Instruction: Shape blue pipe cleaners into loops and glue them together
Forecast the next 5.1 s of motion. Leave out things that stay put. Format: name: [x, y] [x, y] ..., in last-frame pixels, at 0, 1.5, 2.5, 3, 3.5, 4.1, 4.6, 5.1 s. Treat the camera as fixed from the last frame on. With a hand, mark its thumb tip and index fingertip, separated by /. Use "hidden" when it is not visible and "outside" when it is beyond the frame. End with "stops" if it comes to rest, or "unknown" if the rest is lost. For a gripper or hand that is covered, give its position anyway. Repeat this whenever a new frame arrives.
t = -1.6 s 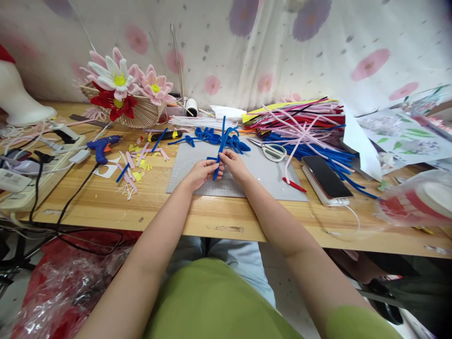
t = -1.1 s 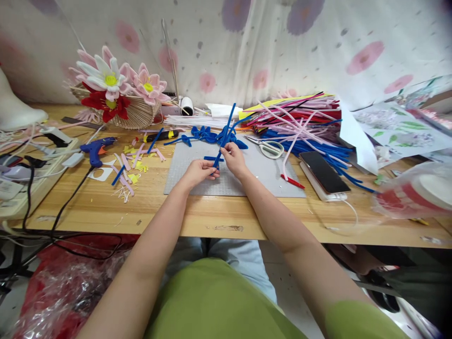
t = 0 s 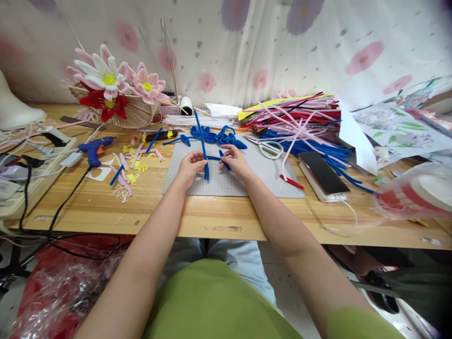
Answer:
blue pipe cleaner bunch: [206, 158] [217, 158] [212, 159] [215, 159] [220, 157] [208, 158] stops
left hand: [209, 162]/[203, 156] [216, 170]/[216, 162] [215, 163]/[214, 162] [215, 166]/[216, 167] [218, 163]/[217, 165] [211, 158]/[208, 158] [211, 159]/[206, 160] [212, 162]/[210, 159]
right hand: [221, 157]/[221, 148] [228, 148]/[235, 148] [216, 159]/[217, 155] [214, 154]/[214, 158] [224, 143]/[225, 149] [208, 162]/[213, 154] [211, 169]/[211, 164] [222, 162]/[218, 158]

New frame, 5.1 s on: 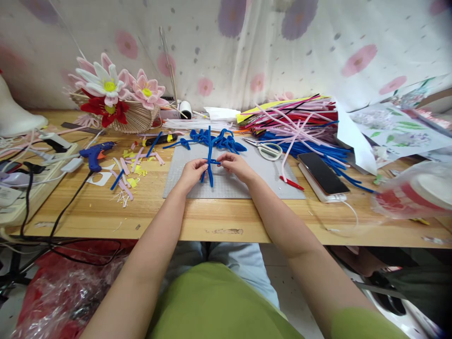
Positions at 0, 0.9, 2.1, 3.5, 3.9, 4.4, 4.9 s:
blue pipe cleaner bunch: [210, 161] [202, 162] [204, 162] [202, 160] [201, 160] [204, 159] [200, 160]
left hand: [212, 165]/[210, 162] [205, 156]/[201, 159] [206, 158]/[205, 160] [206, 156]/[203, 159] [200, 151]/[199, 157] [206, 157]/[202, 159] [201, 153]/[201, 157]
right hand: [222, 165]/[217, 161] [210, 167]/[213, 166] [206, 170]/[211, 173] [203, 165]/[207, 171] [203, 167]/[209, 171] [206, 161]/[209, 169] [205, 161]/[202, 175]

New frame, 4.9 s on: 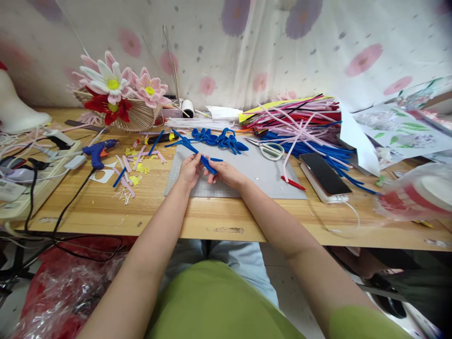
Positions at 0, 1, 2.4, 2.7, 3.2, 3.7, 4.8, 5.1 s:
blue pipe cleaner bunch: [202, 159] [199, 159] [210, 157] [208, 157] [211, 155] [212, 155] [213, 156] [219, 153]
left hand: [203, 151]/[202, 156] [202, 154]/[203, 157] [213, 167]/[210, 168] [211, 164]/[209, 165] [212, 166]/[211, 167] [214, 167]/[212, 167] [216, 169]/[212, 169] [213, 163]/[214, 168]
right hand: [207, 160]/[204, 174] [219, 155]/[217, 160] [213, 158]/[214, 158] [211, 162]/[212, 158] [218, 164]/[215, 156] [216, 159]/[214, 156] [217, 163]/[215, 161] [222, 156]/[225, 157]

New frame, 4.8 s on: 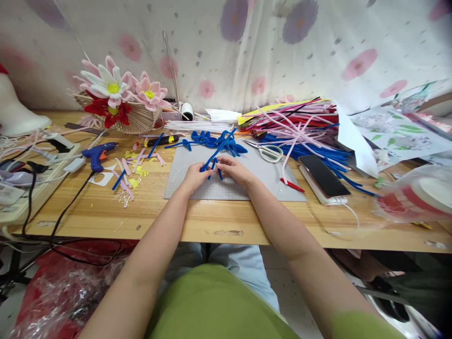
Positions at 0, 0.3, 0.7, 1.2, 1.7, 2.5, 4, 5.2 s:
blue pipe cleaner bunch: [213, 158] [218, 155] [217, 154] [225, 154] [227, 156] [220, 159] [222, 159] [206, 164]
left hand: [215, 171]/[212, 171] [212, 166]/[214, 170] [210, 165]/[211, 170] [213, 167]/[214, 174] [216, 170]/[216, 175] [214, 167]/[215, 170] [210, 160]/[211, 167] [209, 161]/[205, 163]
right hand: [216, 166]/[214, 164] [221, 158]/[225, 160] [234, 149]/[236, 148] [253, 148]/[257, 148] [254, 149]/[257, 150] [224, 157]/[224, 154] [227, 149]/[227, 153] [208, 169]/[210, 169]

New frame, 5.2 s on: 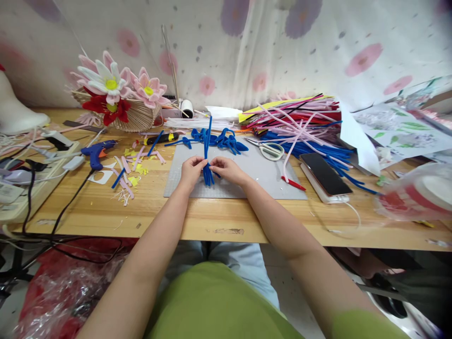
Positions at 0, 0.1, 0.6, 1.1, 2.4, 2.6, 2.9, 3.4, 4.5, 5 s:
blue pipe cleaner bunch: [206, 162] [206, 162] [204, 161] [206, 161] [221, 158] [222, 157] [220, 158] [220, 156] [226, 155] [214, 151]
left hand: [210, 160]/[206, 161] [209, 159]/[205, 161] [207, 156]/[203, 159] [206, 154]/[206, 158] [218, 166]/[220, 169] [219, 165]/[219, 172] [220, 169]/[221, 173] [215, 158]/[223, 164] [221, 161]/[222, 167] [212, 157]/[211, 161]
right hand: [208, 168]/[210, 167] [209, 168]/[211, 168] [207, 166]/[210, 167] [204, 166]/[206, 169] [217, 154]/[224, 161] [220, 153]/[227, 160] [219, 153]/[224, 160] [219, 151]/[225, 158] [225, 150]/[230, 155] [227, 148]/[230, 146]

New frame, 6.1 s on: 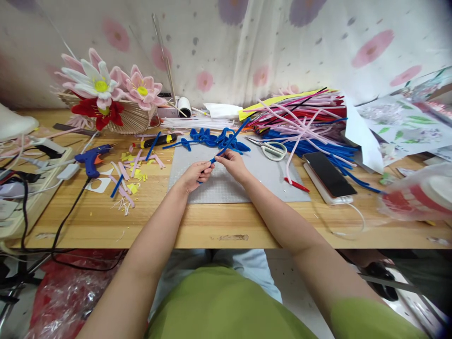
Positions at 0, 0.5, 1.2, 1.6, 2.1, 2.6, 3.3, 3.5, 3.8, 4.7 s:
blue pipe cleaner bunch: [214, 160] [212, 157] [207, 154] [210, 153] [211, 156] [208, 159] [209, 159] [209, 162] stops
left hand: [214, 163]/[214, 168] [210, 161]/[212, 164] [205, 161]/[204, 162] [210, 164]/[210, 165] [208, 164]/[212, 162] [211, 161]/[211, 164] [211, 159]/[210, 158] [211, 156]/[209, 159] [212, 157]/[208, 160] [188, 147]/[186, 145]
right hand: [215, 156]/[217, 159] [211, 155]/[213, 158] [215, 156]/[212, 149] [210, 158]/[212, 159] [211, 156]/[213, 162] [213, 158]/[211, 156] [207, 155]/[212, 158] [206, 153]/[210, 155] [203, 155]/[209, 156] [205, 164]/[206, 169]

